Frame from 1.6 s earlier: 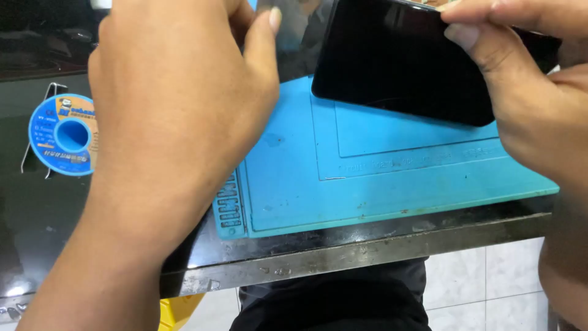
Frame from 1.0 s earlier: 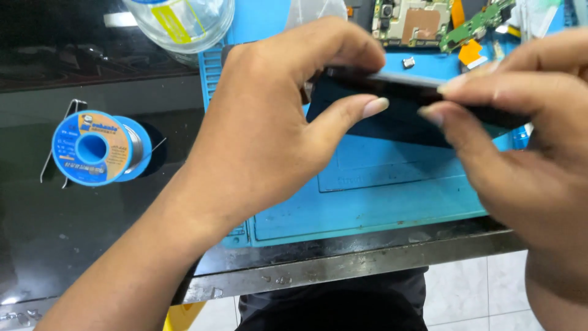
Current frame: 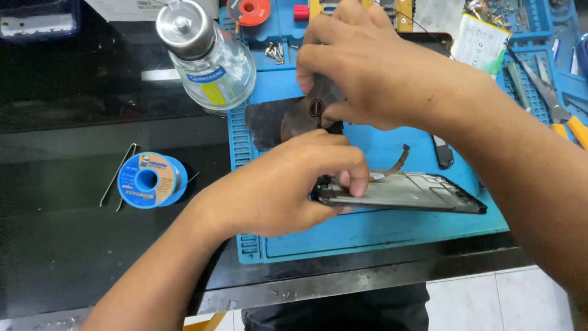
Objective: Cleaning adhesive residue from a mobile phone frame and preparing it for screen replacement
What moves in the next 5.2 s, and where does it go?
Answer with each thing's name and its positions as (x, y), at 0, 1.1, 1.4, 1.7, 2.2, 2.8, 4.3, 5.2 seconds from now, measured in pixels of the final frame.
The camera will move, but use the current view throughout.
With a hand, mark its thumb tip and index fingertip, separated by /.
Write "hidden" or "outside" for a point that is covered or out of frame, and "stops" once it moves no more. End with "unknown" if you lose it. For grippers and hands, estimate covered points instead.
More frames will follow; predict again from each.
black phone screen and frame assembly: (400, 193) (372, 120) (379, 120) (375, 127) (383, 120) (380, 122) (372, 117) (369, 122)
thin curved metal pry tool: (315, 109) (431, 166) (448, 170) (420, 191) (411, 184) (406, 187) (387, 181) (403, 150)
left hand: (347, 209)/(352, 199) (347, 125)/(345, 106) (348, 126)/(351, 105) (354, 130)/(356, 109) (358, 132)/(362, 109) (353, 130)/(364, 111) (348, 123)/(365, 108) (352, 127)/(370, 102)
right hand: (332, 115)/(315, 94) (426, 131)/(407, 115) (420, 159)/(415, 123) (413, 146)/(406, 142) (398, 144)/(392, 139) (394, 141)/(387, 141) (395, 129)/(387, 130) (402, 140)/(376, 121)

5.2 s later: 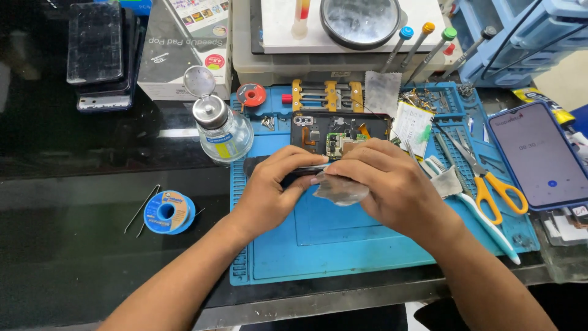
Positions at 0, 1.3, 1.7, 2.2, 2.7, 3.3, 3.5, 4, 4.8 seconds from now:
black phone screen and frame assembly: (323, 171) (348, 176) (344, 177) (340, 177) stops
thin curved metal pry tool: (341, 188) (331, 161) (330, 158) (328, 155) stops
left hand: (315, 175)/(326, 158) (320, 168)/(315, 172) (321, 168)/(313, 172) (320, 167)/(314, 171) stops
right hand: (338, 181)/(326, 171) (334, 171)/(339, 167) (336, 170)/(340, 166) (344, 173)/(343, 149) (349, 174)/(344, 149) (347, 175)/(344, 155) stops

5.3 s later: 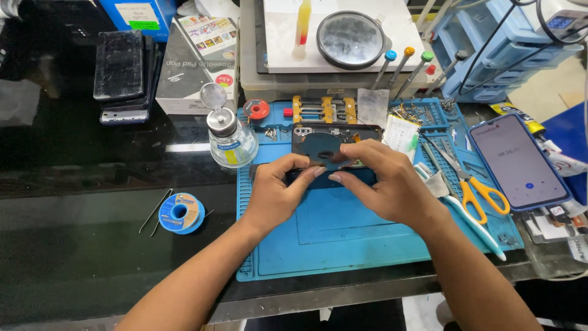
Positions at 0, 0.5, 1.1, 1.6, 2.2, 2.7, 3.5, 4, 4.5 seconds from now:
left hand: (320, 166)/(318, 170) (319, 167)/(317, 169) (312, 177)/(309, 161) (312, 174)/(310, 161) (314, 171)/(310, 159) (314, 171)/(310, 156) (315, 170)/(314, 158) stops
right hand: (340, 176)/(337, 154) (335, 169)/(336, 163) (336, 164)/(338, 166) (334, 162)/(337, 165) (333, 164)/(329, 158) (332, 163)/(331, 158) (334, 162)/(335, 161) (333, 160)/(331, 157) (329, 160)/(323, 157)

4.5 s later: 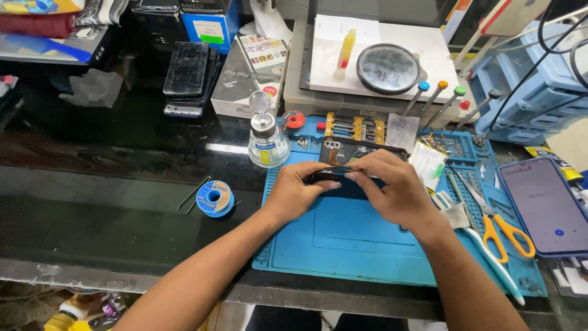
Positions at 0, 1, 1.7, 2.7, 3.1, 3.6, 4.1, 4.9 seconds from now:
left hand: (341, 183)/(340, 169) (343, 184)/(342, 171) (259, 140)/(240, 91) (332, 186)/(330, 176) (331, 186)/(333, 174) (331, 185)/(334, 171) (330, 185)/(330, 168) (339, 183)/(332, 173)

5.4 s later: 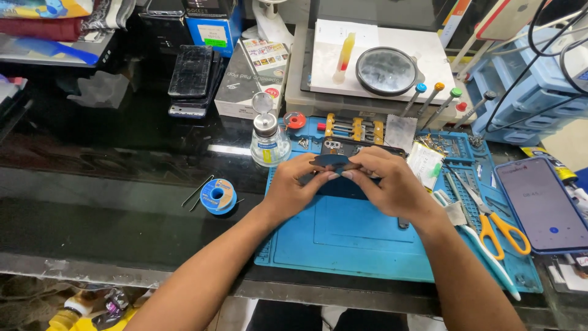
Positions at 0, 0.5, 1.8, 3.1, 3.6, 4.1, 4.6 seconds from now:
thin curved metal pry tool: (335, 164) (337, 161) (338, 159) (331, 167) (336, 161) (341, 160) (350, 156)

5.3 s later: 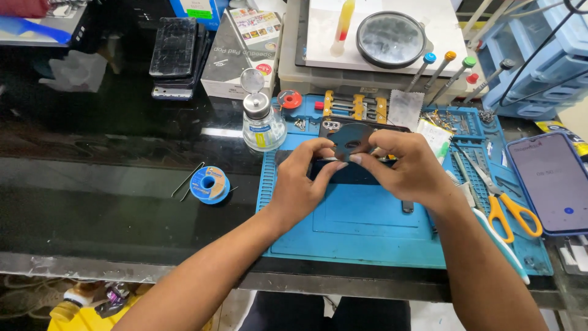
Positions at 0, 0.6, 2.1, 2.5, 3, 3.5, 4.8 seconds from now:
left hand: (340, 159)/(334, 151) (341, 162)/(343, 155) (344, 159)/(347, 154) (344, 159)/(347, 155) (344, 160)/(345, 157) (343, 160)/(347, 156) (343, 156)/(348, 152)
right hand: (360, 153)/(357, 155) (358, 155)/(358, 158) (386, 148)/(378, 118) (432, 147)/(432, 147) (426, 135)/(423, 134) (369, 164)/(361, 132) (366, 167)/(362, 169)

